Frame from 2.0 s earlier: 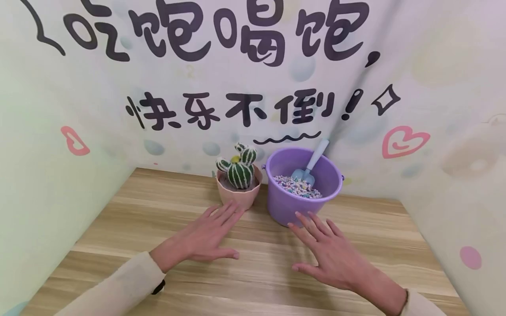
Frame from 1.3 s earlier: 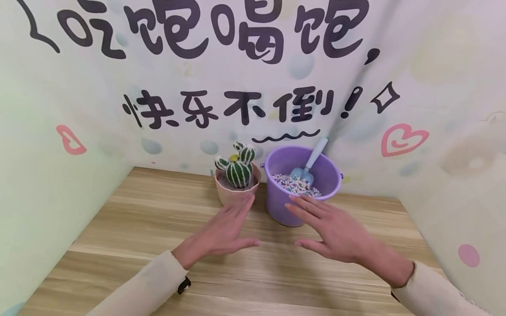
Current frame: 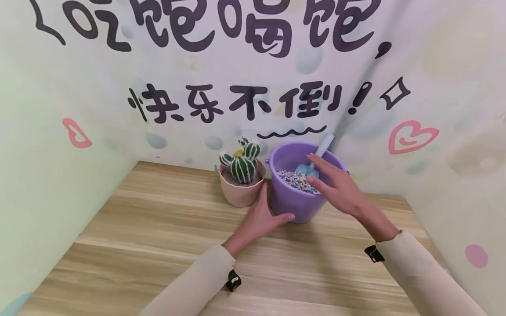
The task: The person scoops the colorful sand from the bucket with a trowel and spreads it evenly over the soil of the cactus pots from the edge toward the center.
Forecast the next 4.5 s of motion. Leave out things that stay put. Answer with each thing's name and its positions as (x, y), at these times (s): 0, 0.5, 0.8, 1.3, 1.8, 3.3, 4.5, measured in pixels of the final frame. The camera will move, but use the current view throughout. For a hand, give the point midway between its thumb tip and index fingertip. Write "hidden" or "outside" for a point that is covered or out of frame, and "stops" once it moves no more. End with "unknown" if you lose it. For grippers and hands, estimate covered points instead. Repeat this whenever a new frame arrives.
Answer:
left hand: (278, 195) (284, 192) (285, 188) (287, 184) unknown
right hand: (307, 167) (326, 147) (334, 142) (336, 136) (330, 138) (320, 141) (315, 147)

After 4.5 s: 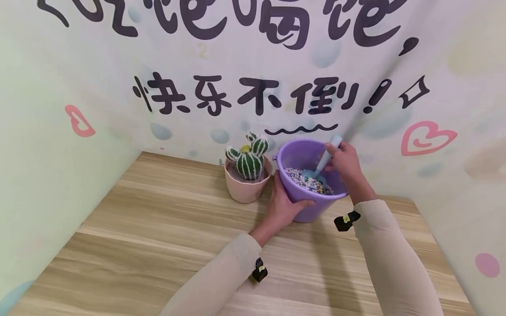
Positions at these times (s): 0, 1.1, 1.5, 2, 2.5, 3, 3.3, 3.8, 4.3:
light blue trowel: (319, 168) (319, 169) (319, 168) (320, 164) (322, 160) (324, 159) (331, 158) (339, 162) (342, 167)
right hand: (325, 146) (329, 148) (332, 146) (335, 143) (339, 141) (345, 140) (351, 140) (361, 144) (368, 150)

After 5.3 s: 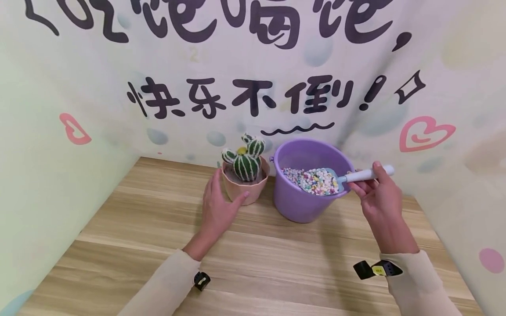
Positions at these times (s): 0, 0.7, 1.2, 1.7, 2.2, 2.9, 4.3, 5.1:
light blue trowel: (343, 179) (342, 186) (339, 193) (336, 197) (333, 201) (324, 207) (316, 209) (316, 209)
cactus in pink pot: (245, 174) (245, 174) (245, 174) (245, 176) (245, 180) (246, 190) (252, 209) (255, 216)
left hand: (233, 178) (234, 174) (238, 172) (239, 173) (238, 177) (236, 186) (239, 201) (241, 207)
right hand: (375, 163) (375, 173) (373, 180) (369, 184) (366, 188) (355, 190) (346, 192) (346, 193)

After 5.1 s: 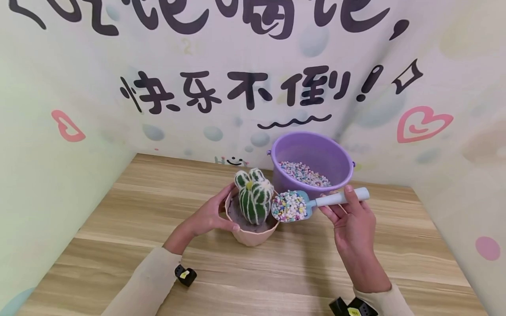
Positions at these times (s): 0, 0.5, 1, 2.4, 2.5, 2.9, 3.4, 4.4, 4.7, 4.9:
light blue trowel: (314, 203) (312, 204) (310, 204) (302, 197) (303, 197) (302, 196) (303, 195) (303, 188) stops
right hand: (343, 185) (341, 187) (339, 186) (327, 175) (327, 174) (327, 174) (327, 172) (322, 165) (317, 164) (315, 164)

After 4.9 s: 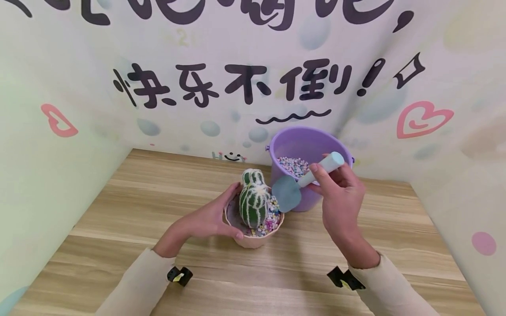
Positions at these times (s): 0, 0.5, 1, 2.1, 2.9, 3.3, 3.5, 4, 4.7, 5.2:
light blue trowel: (300, 183) (301, 182) (305, 177) (322, 144) (313, 148) (312, 146) (311, 145) (307, 147) (308, 155) (312, 158)
right hand: (315, 161) (313, 161) (320, 151) (346, 117) (324, 125) (325, 124) (323, 124) (316, 128) (318, 132) (325, 134)

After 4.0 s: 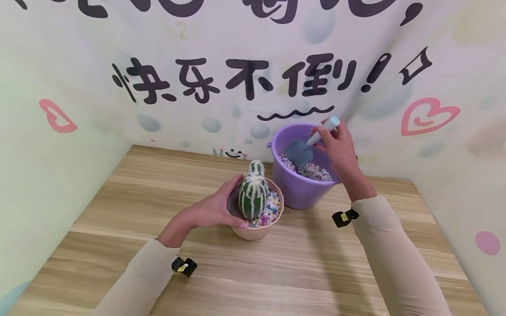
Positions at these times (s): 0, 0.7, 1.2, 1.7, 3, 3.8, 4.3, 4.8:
light blue trowel: (309, 144) (311, 153) (314, 156) (313, 158) (317, 147) (328, 141) (336, 144) (339, 150)
right hand: (319, 125) (320, 130) (327, 131) (328, 133) (343, 129) (356, 125) (368, 128) (371, 134)

